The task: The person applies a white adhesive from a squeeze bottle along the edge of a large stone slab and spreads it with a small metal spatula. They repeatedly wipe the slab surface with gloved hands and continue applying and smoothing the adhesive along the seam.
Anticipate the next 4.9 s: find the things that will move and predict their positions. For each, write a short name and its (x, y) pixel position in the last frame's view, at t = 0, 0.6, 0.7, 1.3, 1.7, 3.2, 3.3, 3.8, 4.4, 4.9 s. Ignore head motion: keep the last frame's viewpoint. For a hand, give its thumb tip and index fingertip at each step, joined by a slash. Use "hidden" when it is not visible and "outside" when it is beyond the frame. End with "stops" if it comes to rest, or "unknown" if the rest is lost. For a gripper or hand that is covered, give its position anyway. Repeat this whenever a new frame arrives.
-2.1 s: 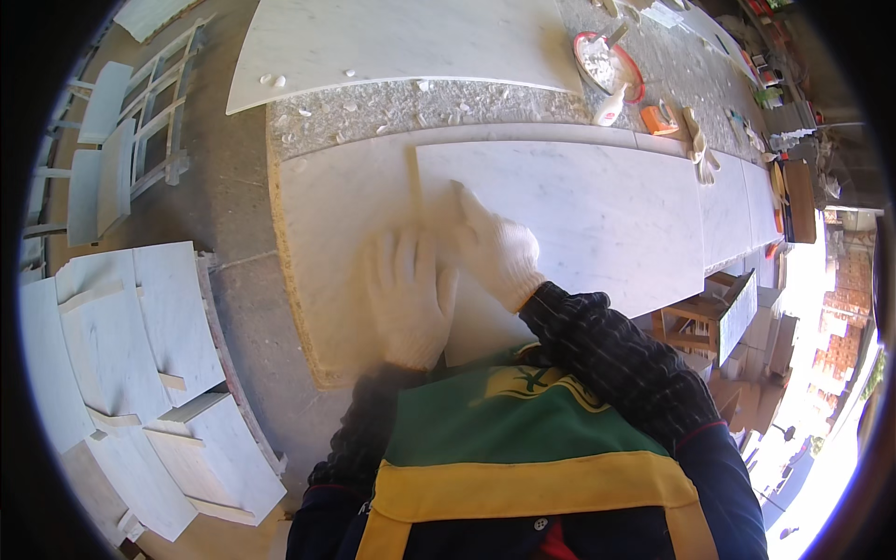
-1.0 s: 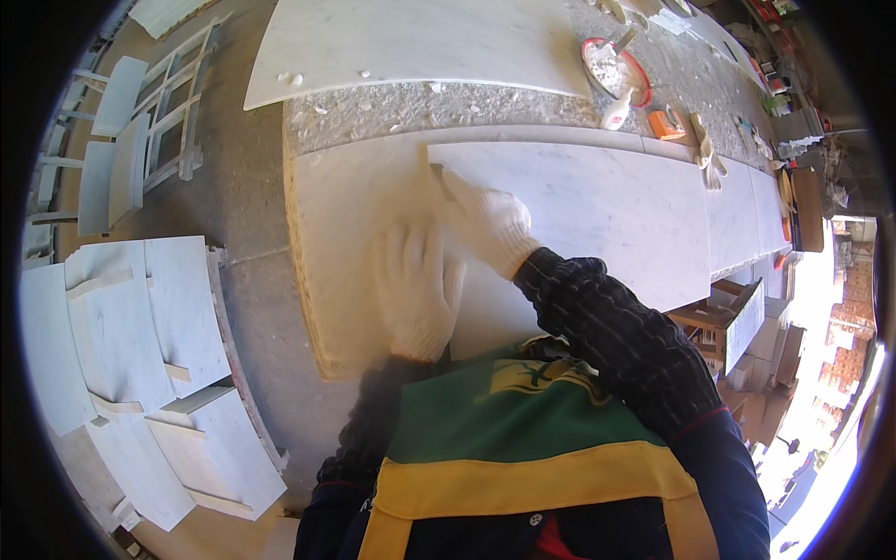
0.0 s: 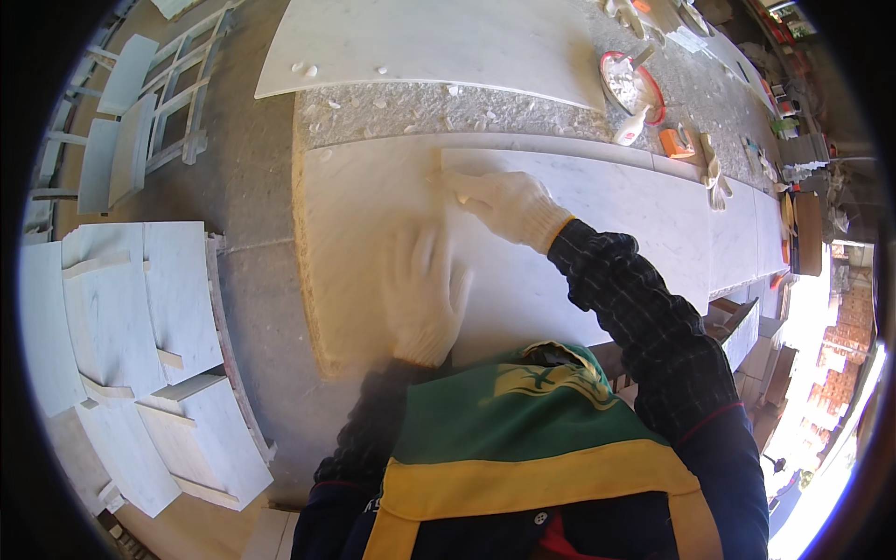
small metal spatula blade: (459, 193) (466, 192) (456, 202) (559, 269) (569, 296) (522, 273) (512, 253) (467, 187) (496, 237) (438, 175)
left hand: (463, 272)/(443, 235) (461, 271)/(440, 235) (462, 270)/(442, 235) (489, 297)/(485, 260) (433, 189)/(391, 146) (433, 268)/(410, 225) (438, 273)/(417, 226) (441, 270)/(419, 226) (429, 262)/(407, 226) (425, 262)/(403, 227)
right hand: (468, 197)/(439, 181) (467, 209)/(454, 186) (454, 226)/(458, 205) (562, 295)/(562, 263) (573, 323)/(575, 290) (538, 300)/(532, 266) (526, 278)/(518, 245) (471, 225)/(471, 189) (506, 262)/(491, 228) (465, 183)/(436, 166)

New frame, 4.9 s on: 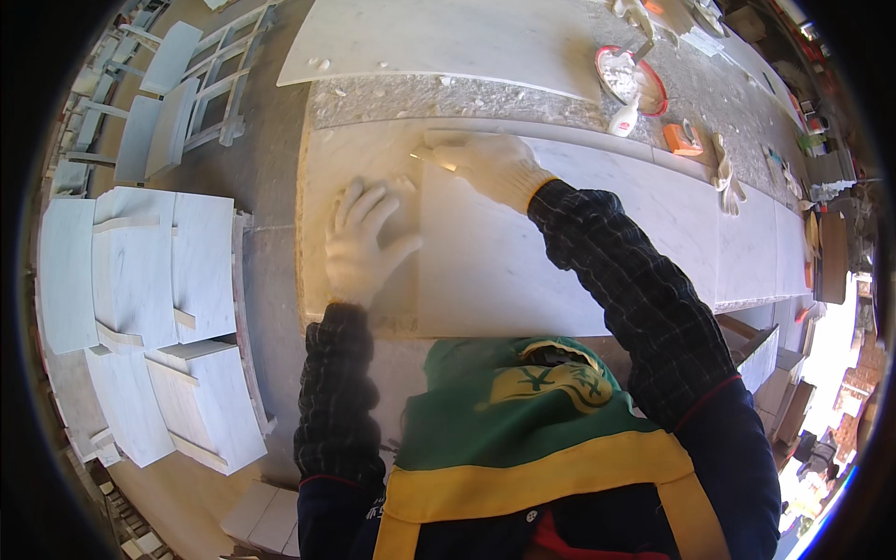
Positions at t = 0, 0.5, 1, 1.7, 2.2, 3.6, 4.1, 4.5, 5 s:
small metal spatula blade: (428, 158) (452, 170) (523, 249) (653, 214) (634, 113) (574, 196) (569, 177) (568, 182) (568, 173)
white squeeze bottle: (624, 118) (624, 118) (624, 118) (619, 122) (511, 97) (475, 102) stops
left hand: (410, 238)/(391, 203) (409, 241)/(393, 204) (389, 221)/(385, 197) (613, 147)/(594, 125) (502, 116)/(492, 107) (475, 119)/(447, 109) stops
right hand: (454, 167)/(428, 150) (471, 183)/(454, 165) (548, 268)/(535, 239) (659, 240)/(658, 224) (651, 128)/(646, 119) (594, 213)/(587, 202) (588, 194)/(580, 184) (575, 197)/(574, 184) (574, 190)/(573, 180)

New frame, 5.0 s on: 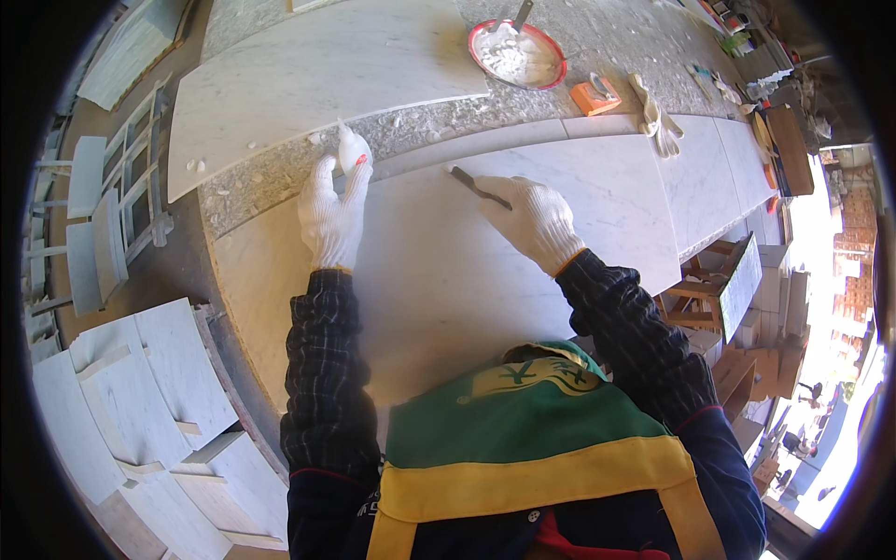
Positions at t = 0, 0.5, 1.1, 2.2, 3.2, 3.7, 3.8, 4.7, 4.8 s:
small metal spatula blade: (475, 186) (472, 190) (467, 172) (458, 172) (468, 169) (471, 166) (478, 164) (522, 237) (524, 243)
white squeeze bottle: (354, 151) (353, 150) (354, 151) (355, 151) (358, 150) (358, 150) (357, 150) (367, 155) (391, 164)
left hand: (364, 165)/(336, 160) (365, 164)/(336, 160) (364, 163)/(335, 160) (366, 164)/(340, 160) (361, 173)/(336, 171) (361, 174)/(336, 173) (360, 175)/(336, 172) (363, 182)/(339, 165) (376, 194)/(357, 169)
right hand: (486, 203)/(483, 190) (482, 206)/(480, 192) (486, 195)/(483, 180) (488, 192)/(479, 173) (510, 176)/(486, 157) (510, 167)/(489, 153) (519, 168)/(498, 154) (552, 256)/(541, 232) (547, 264)/(541, 239)

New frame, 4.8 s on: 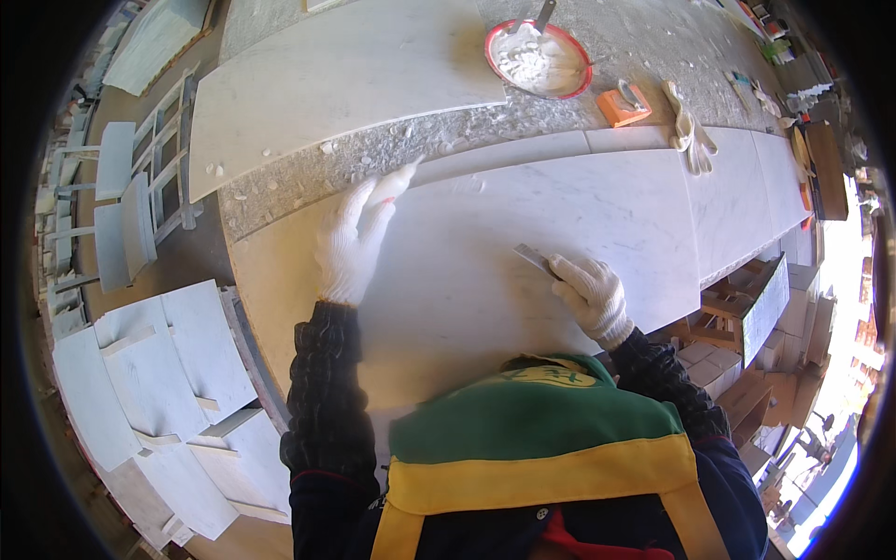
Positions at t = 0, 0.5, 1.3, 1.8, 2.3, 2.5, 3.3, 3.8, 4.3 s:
small metal spatula blade: (536, 260) (531, 246) (529, 246) (528, 246) (527, 246) (527, 245) (526, 245) (526, 245) (553, 170)
white squeeze bottle: (393, 185) (415, 196) (415, 193) (417, 191) (419, 192) (417, 191) (415, 197) (414, 198) (323, 198)
left hand: (387, 205)/(369, 179) (409, 208)/(403, 178) (407, 205)/(399, 179) (406, 202)/(404, 175) (412, 200)/(414, 182) (408, 206)/(405, 175) (402, 210)/(400, 179) (401, 213)/(396, 181) (328, 207)/(310, 194)
right hand: (558, 284)/(554, 258) (551, 278)/(551, 250) (549, 275)/(549, 247) (548, 275)/(548, 248) (549, 275)/(547, 248) (548, 276)/(548, 247) (549, 275)/(548, 248) (547, 275)/(548, 247) (554, 200)/(562, 174)

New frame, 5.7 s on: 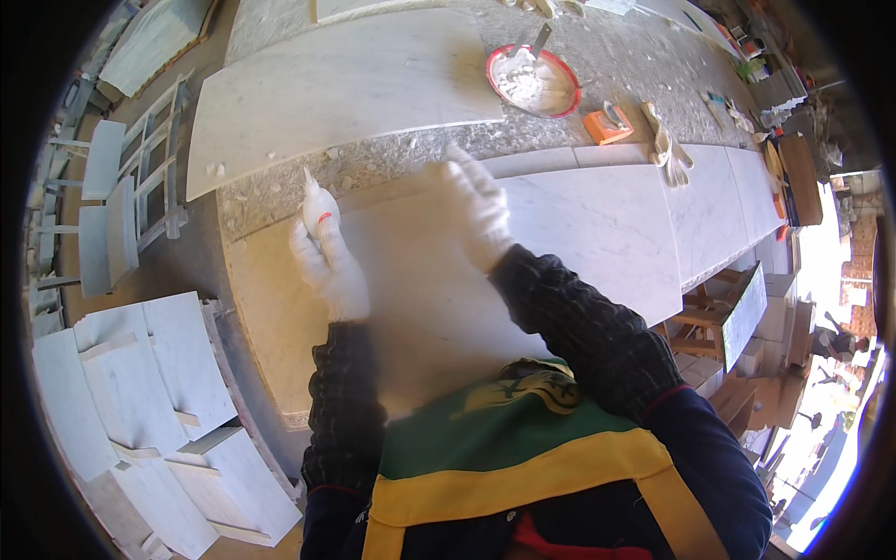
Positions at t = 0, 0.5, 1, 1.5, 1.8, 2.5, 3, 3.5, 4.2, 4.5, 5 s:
small metal spatula blade: hidden (540, 205) (518, 213) (457, 142) (482, 168) (502, 206) (480, 193) (461, 188) (435, 185) (480, 193) (500, 212)
white squeeze bottle: (319, 207) (331, 204) (338, 199) stops
left hand: (324, 216)/(308, 205) (333, 218)/(315, 208) (340, 212)/(326, 202) (342, 211)/(322, 203) (341, 215)/(327, 208) (345, 213)/(326, 204) (347, 213)/(328, 206) (344, 218)/(328, 208) (342, 208)/(322, 198) stops
right hand: (448, 164)/(446, 148) (541, 243)/(531, 218) (534, 234)/(533, 201) (461, 176)/(470, 148) (494, 202)/(501, 168) (515, 227)/(511, 193) (485, 226)/(484, 185) (469, 218)/(465, 181) (447, 207)/(442, 182) (491, 222)/(486, 190) (505, 235)/(503, 197)

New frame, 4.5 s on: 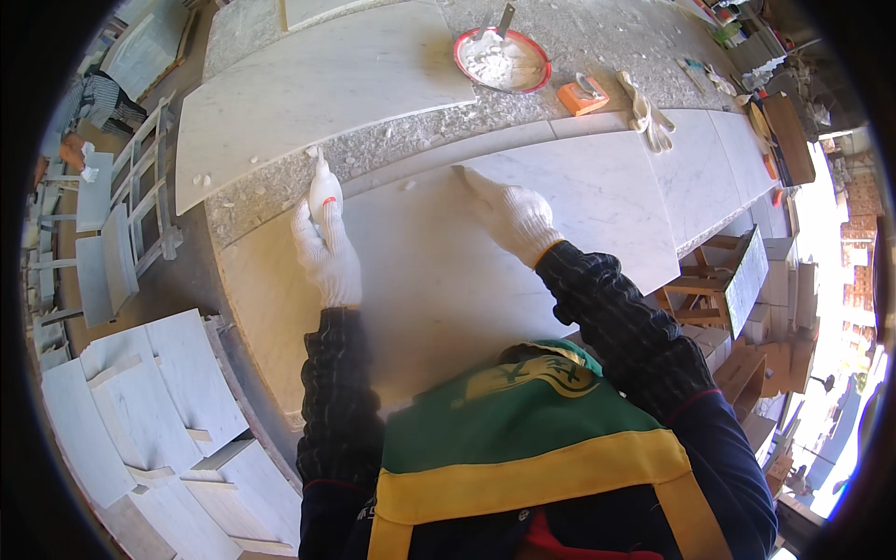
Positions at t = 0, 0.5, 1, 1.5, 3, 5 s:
small metal spatula blade: (461, 175) (482, 190) (477, 251) (470, 257) (519, 88) (476, 163)
white squeeze bottle: (325, 190) (326, 192) (391, 178) (306, 156) (358, 188) (364, 171)
left hand: (326, 201)/(310, 194) (327, 205)/(311, 201) (384, 197)/(385, 180) (301, 174)/(288, 163) (366, 228)/(356, 193) (366, 186)/(344, 182)
right hand: (475, 203)/(467, 172) (489, 214)/(483, 175) (491, 285)/(483, 248) (485, 286)/(479, 247) (537, 94)/(526, 92) (497, 184)/(492, 164)

